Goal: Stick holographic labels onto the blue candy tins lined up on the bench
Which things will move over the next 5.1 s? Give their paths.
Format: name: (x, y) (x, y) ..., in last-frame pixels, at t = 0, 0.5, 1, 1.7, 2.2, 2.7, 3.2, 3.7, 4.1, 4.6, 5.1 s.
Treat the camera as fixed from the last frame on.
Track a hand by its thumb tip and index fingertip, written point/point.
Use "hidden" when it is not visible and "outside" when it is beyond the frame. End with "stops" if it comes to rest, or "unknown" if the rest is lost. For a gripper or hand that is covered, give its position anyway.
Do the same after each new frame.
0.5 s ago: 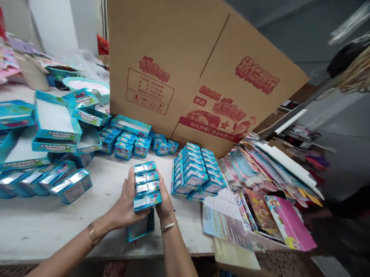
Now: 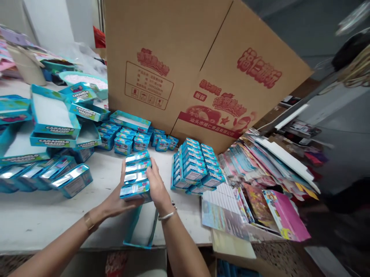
first bunch of blue candy tins: (136, 175) (119, 169) (121, 175) (121, 175) (121, 175) (121, 175) (142, 191) (143, 181) (144, 178) stops
teal cardboard display tray: (143, 223) (143, 223) (146, 217) (147, 229) (135, 213) stops
pair of blue candy tins: (66, 178) (66, 178) (66, 178) (66, 178) (66, 178) (66, 178) (66, 178) (66, 178) (66, 178) (65, 184) (127, 215)
left hand: (143, 197)/(132, 161) (125, 182)/(108, 155) (123, 204)/(105, 180) (132, 217)/(141, 210) (113, 209)/(110, 198) (107, 159)/(117, 156) (130, 172)/(144, 169) (139, 164)/(149, 164) (73, 209)/(63, 193) (67, 200)/(49, 186) (126, 224)/(128, 195)
right hand: (148, 167)/(150, 157) (129, 159)/(129, 152) (153, 187)/(146, 182) (152, 193)/(151, 194) (149, 173)/(148, 164) (134, 154)/(127, 153) (153, 176)/(156, 169) (151, 170)/(151, 165) (87, 194)/(87, 172) (65, 196)/(56, 169) (122, 233)/(120, 193)

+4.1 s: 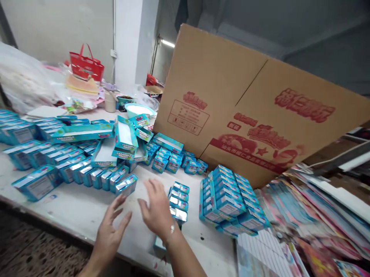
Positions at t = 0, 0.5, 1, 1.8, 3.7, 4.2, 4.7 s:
teal cardboard display tray: (169, 229) (169, 229) (169, 229) (174, 216) (196, 200) stops
pair of blue candy tins: (123, 183) (122, 187) (167, 231) (169, 221) (197, 202) stops
teal cardboard display tray: (125, 135) (125, 135) (125, 135) (125, 135) (125, 135) (138, 155) (161, 215)
blue candy tin: (38, 183) (38, 183) (38, 183) (38, 183) (38, 183) (38, 183) (79, 205)
left hand: (129, 210)/(123, 194) (120, 201)/(111, 186) (163, 241)/(166, 211) (167, 244)/(168, 222) (161, 193)/(162, 183) (52, 179)/outside (81, 209)/(79, 200)
right hand: (141, 200)/(143, 181) (120, 197)/(120, 173) (164, 248)/(166, 206) (157, 239)/(162, 215) (151, 165)/(155, 159) (130, 187)/(122, 186) (148, 225)/(145, 223)

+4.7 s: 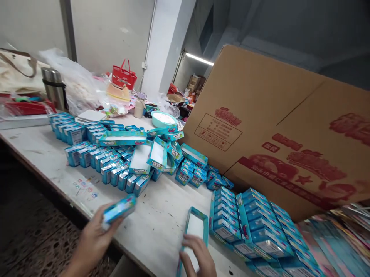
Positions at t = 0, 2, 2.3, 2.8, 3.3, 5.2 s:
teal cardboard display tray: (194, 237) (194, 223) stops
blue candy tin: (119, 210) (132, 202) (130, 202) (196, 254) (195, 249) (199, 235)
second bunch of blue candy tins: (120, 175) (123, 184) (121, 183) (196, 215) (197, 217) (200, 211)
left hand: (121, 215)/(118, 204) (136, 204)/(104, 186) (134, 203)/(103, 185) (196, 261)/(181, 198) (197, 259)/(190, 205) unknown
right hand: (183, 246)/(180, 243) (138, 170)/(127, 171) (135, 167)/(123, 169) unknown

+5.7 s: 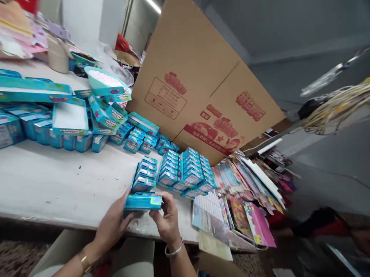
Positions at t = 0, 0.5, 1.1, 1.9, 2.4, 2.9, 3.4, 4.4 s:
teal cardboard display tray: (142, 187) (139, 193) (143, 188) (174, 170) stops
blue candy tin: (142, 185) (142, 185) (145, 188) (180, 167) hidden hidden hidden hidden
second bunch of blue candy tins: (147, 169) (147, 169) (148, 168) (180, 155) stops
blue candy tin: (143, 202) (140, 201) (140, 199) (180, 172) stops
teal cardboard display tray: (70, 118) (70, 118) (70, 118) (70, 118) (69, 117) (81, 145) (103, 194) (103, 194)
teal cardboard display tray: (106, 112) (106, 112) (106, 112) (106, 112) (102, 115) (121, 152) (141, 190) (141, 190)
left hand: (132, 211)/(129, 190) (131, 209)/(129, 190) (133, 187)/(131, 174) (168, 155)/(167, 153) (70, 136)/(65, 124) unknown
right hand: (151, 211)/(156, 196) (146, 205)/(145, 190) (157, 197)/(156, 184) (167, 189)/(171, 180) (100, 128)/(105, 116) unknown

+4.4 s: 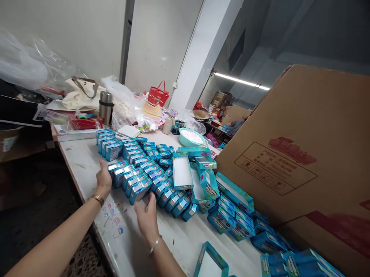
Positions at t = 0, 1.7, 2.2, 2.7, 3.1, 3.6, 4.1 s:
teal cardboard display tray: (210, 263) (210, 263) (210, 263) (210, 263) outside outside outside
third bunch of blue candy tins: (129, 180) (195, 274) outside outside outside outside outside
blue candy tin: (190, 212) (190, 212) (190, 212) (190, 212) (190, 212) (192, 209) (192, 224)
right hand: (136, 203)/(145, 193) outside outside outside outside/(223, 269) (201, 210)/(194, 200) (199, 225)/(201, 215)

